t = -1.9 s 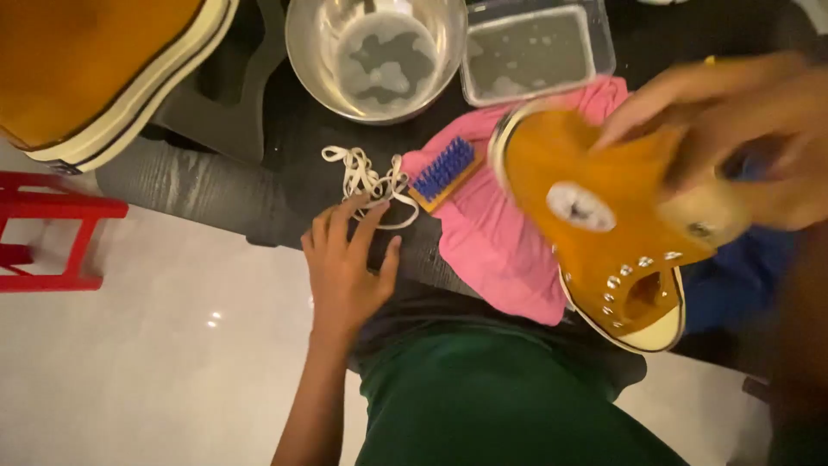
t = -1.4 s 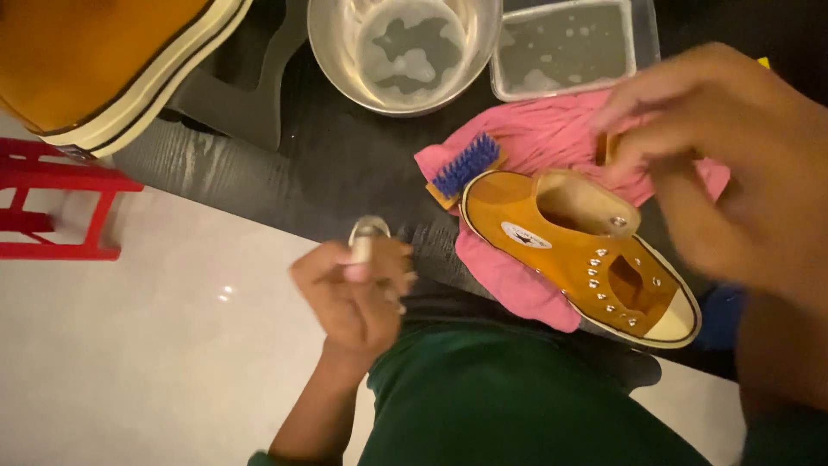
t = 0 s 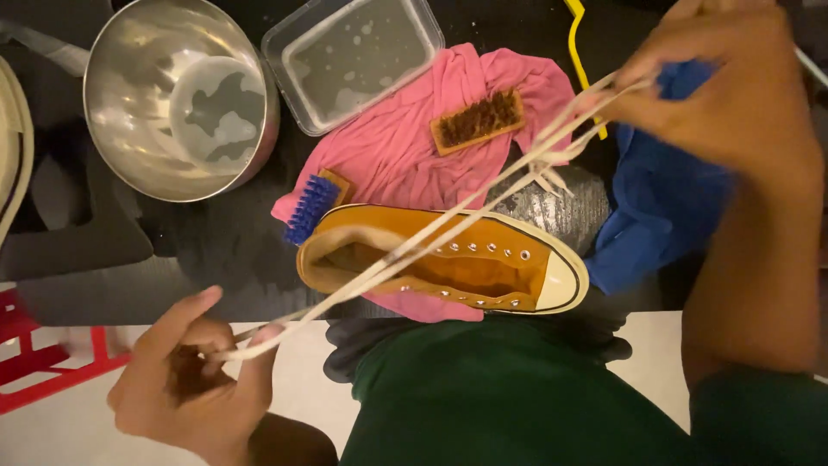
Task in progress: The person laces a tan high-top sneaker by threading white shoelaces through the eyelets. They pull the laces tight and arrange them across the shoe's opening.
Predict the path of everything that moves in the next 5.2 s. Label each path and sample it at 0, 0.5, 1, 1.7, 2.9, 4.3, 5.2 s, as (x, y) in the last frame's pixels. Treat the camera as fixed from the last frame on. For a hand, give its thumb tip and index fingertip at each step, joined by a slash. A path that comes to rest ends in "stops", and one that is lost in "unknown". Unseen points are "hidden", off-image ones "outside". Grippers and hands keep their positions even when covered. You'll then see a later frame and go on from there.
tan high-top sneaker: (442, 263) (442, 263) (442, 263) (442, 263) (438, 254) (335, 247) (338, 247)
white shoelace: (446, 223) (441, 196) (429, 217) (421, 201) (509, 164) (461, 186) (444, 182)
left hand: (276, 315)/(219, 295) (177, 332)/(179, 305) (321, 260)/(273, 200) (344, 203)/(400, 192) (368, 291)/(374, 291) (444, 214)/(454, 227) (434, 216)/(429, 245)
right hand: (574, 107)/(623, 97) (690, 1)/(744, 35) (510, 207)/(470, 162) (487, 208)/(447, 131) (645, 34)/(591, 65) (510, 246)/(500, 252) (476, 252)/(474, 236)

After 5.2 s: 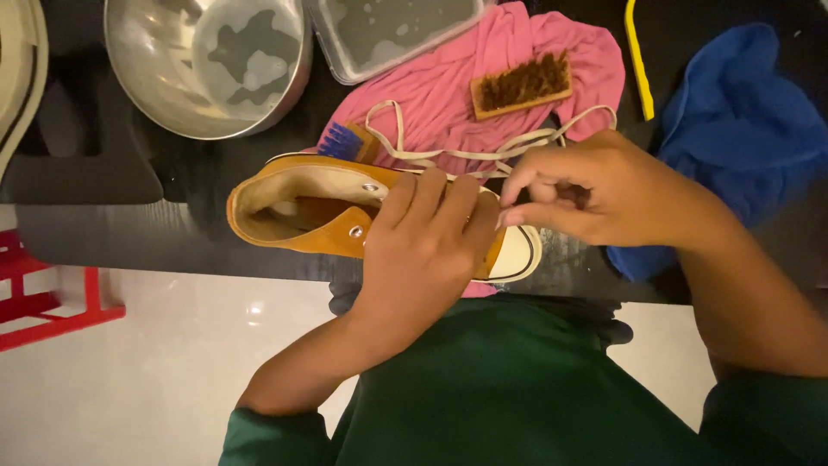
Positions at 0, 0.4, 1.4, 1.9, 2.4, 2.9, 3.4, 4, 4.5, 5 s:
white shoelace: (485, 151) (492, 151) (488, 150) (488, 151) (483, 155) (484, 157) (465, 158) (455, 156) (457, 153) (477, 151)
left hand: (476, 184)/(466, 215) (449, 211)/(457, 229) (444, 205)/(447, 223) (438, 207)/(448, 217) (466, 240)/(448, 237) (468, 224)/(454, 253) (477, 230)/(460, 248) (463, 222)/(458, 253) (456, 220)/(453, 247) (455, 230)/(454, 242)
right hand: (511, 228)/(511, 211) (534, 226)/(525, 221) (520, 221)/(522, 228) (497, 216)/(496, 219) (498, 218)/(493, 222) (495, 217)/(502, 222) (490, 239)/(481, 195) (493, 219)/(489, 213) (482, 228)/(487, 204) (484, 223)/(502, 224)

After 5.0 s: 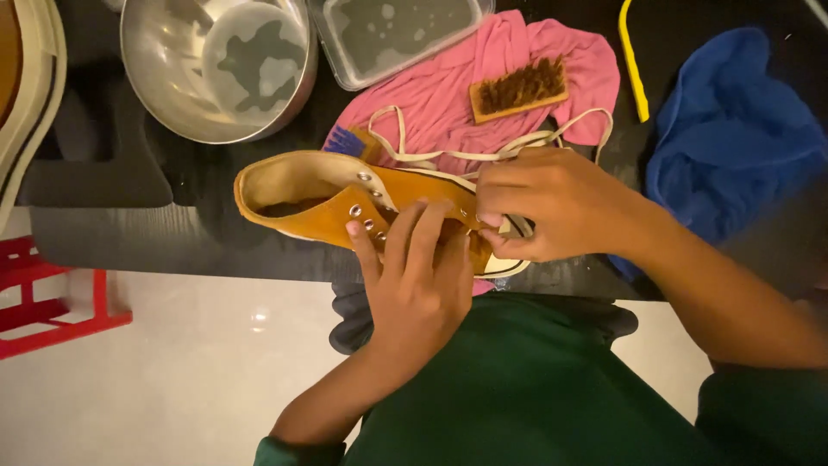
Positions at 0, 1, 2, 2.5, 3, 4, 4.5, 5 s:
white shoelace: (479, 154) (487, 158) (484, 155) (492, 156) (497, 156) (495, 157) stops
left hand: (457, 230)/(456, 241) (464, 236)/(460, 243) (442, 249)/(440, 250) (442, 275)/(429, 296) (444, 267)/(437, 272) (441, 262)/(442, 267) (435, 269)/(425, 283) (434, 268)/(436, 279)
right hand: (485, 223)/(504, 224) (482, 219)/(488, 226) (476, 274)/(473, 282) (467, 243)/(458, 251) (468, 260)/(461, 260) (468, 245)/(461, 257) (459, 257)/(452, 260) (472, 260)/(447, 260)

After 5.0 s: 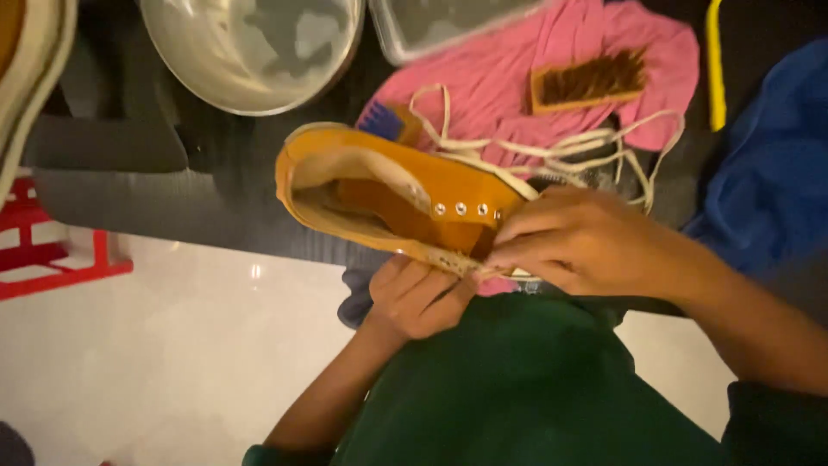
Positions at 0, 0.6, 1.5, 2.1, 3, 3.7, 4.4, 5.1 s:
tan high-top sneaker: (411, 201) (409, 205) (407, 212) (408, 213) (408, 200) (405, 207) (394, 208) (399, 202)
white shoelace: (550, 151) (552, 153) (550, 159) (548, 162) (540, 169) (535, 168) (526, 177) (520, 178)
left hand: (473, 271)/(472, 282) (513, 292)/(477, 273) (448, 307)/(457, 294) (484, 314)/(458, 338) (460, 325)/(427, 336) (486, 276)/(467, 281) (485, 294)/(460, 277) (398, 318)/(389, 319)
right hand: (513, 265)/(486, 264) (517, 251)/(489, 254) (497, 269)/(492, 263) (503, 264)/(535, 270) (504, 260)/(523, 254) (497, 268)/(518, 257) (490, 270)/(503, 261) (495, 272)/(511, 259)

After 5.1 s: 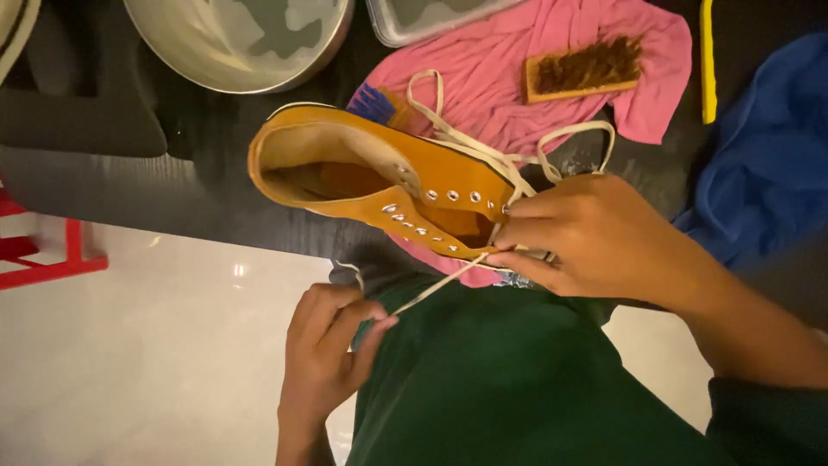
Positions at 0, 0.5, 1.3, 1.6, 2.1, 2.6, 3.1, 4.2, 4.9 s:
tan high-top sneaker: (395, 184) (385, 199) (385, 199) (385, 199) (380, 190) (394, 189) (398, 209) (397, 199) (385, 183)
white shoelace: (515, 168) (511, 194) (554, 192) (558, 183) (583, 145) (599, 138) (585, 179) (541, 193) (551, 184)
left hand: (389, 310)/(380, 311) (486, 280)/(466, 275) (439, 281)/(412, 302) (450, 286)/(439, 275) (448, 278)/(450, 285) (392, 326)/(366, 326) (647, 350)/(671, 358) (340, 311)/(343, 312) (506, 240)/(518, 238)
right hand: (489, 261)/(505, 249) (533, 179)/(531, 167) (749, 77)/(773, 135) (663, 98)/(682, 133) (453, 276)/(455, 233) (470, 272)/(484, 240) (564, 296)/(495, 318) (786, 58)/(754, 61) (581, 187)/(557, 141)

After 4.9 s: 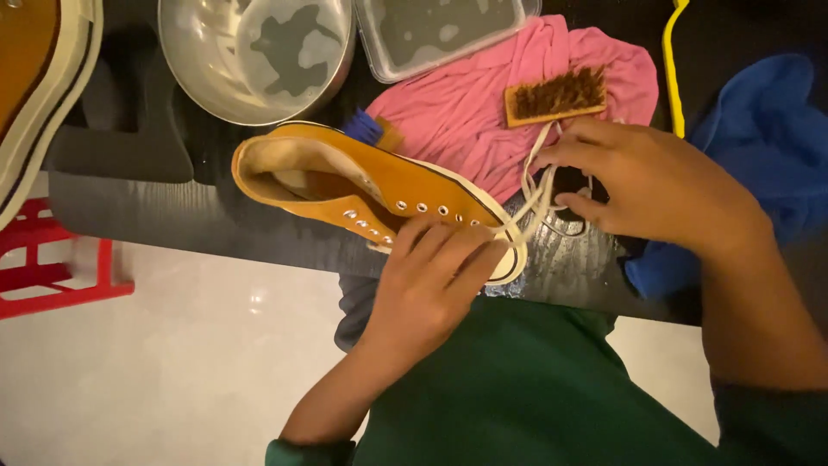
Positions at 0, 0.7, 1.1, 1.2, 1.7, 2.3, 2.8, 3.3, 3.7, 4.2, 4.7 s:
white shoelace: (537, 201) (548, 207) (575, 207) (574, 199) (581, 191) (574, 169) (505, 206) (568, 202) (546, 226) (553, 210) (535, 213)
left hand: (487, 248)/(498, 246) (272, 295)/(288, 280) (459, 283)/(423, 286) (455, 272)/(428, 281) (441, 276)/(425, 294) (392, 304)/(367, 305) (442, 273)/(428, 284) (440, 289)/(418, 287) (372, 278)/(370, 294) (388, 287)/(387, 302) (391, 268)/(380, 276)
right hand: (565, 203)/(540, 162) (688, 94)/(686, 75) (801, 110)/(743, 114) (695, 138)/(668, 95) (454, 284)/(445, 221) (469, 267)/(452, 212) (497, 225)/(481, 205) (690, 91)/(710, 86) (582, 211)/(600, 166) (620, 201)/(615, 189) (585, 209)/(582, 186)

